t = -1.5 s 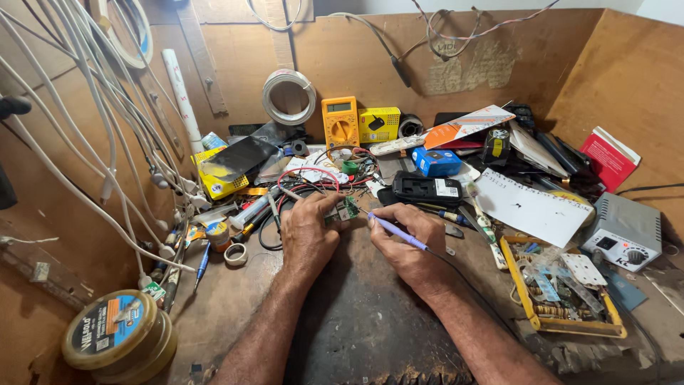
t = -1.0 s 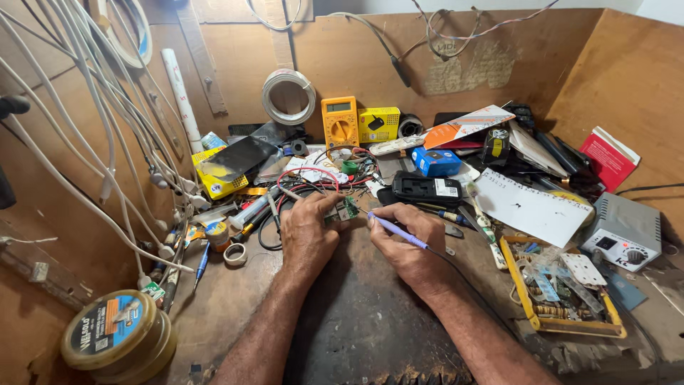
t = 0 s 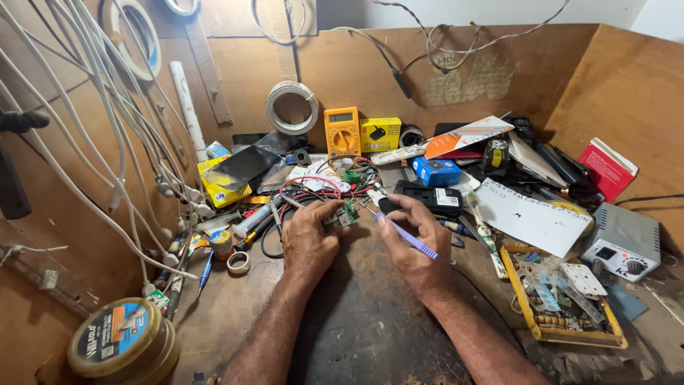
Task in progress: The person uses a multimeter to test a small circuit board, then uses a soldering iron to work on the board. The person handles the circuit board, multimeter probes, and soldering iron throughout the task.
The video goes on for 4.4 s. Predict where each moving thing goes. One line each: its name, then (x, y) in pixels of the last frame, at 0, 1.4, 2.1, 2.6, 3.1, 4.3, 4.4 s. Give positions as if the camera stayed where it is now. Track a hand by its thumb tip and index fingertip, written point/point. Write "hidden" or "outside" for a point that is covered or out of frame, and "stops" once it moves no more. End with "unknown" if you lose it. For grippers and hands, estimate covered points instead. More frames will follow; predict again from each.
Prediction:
right hand: (383, 218)/(388, 202) (373, 232)/(375, 223) stops

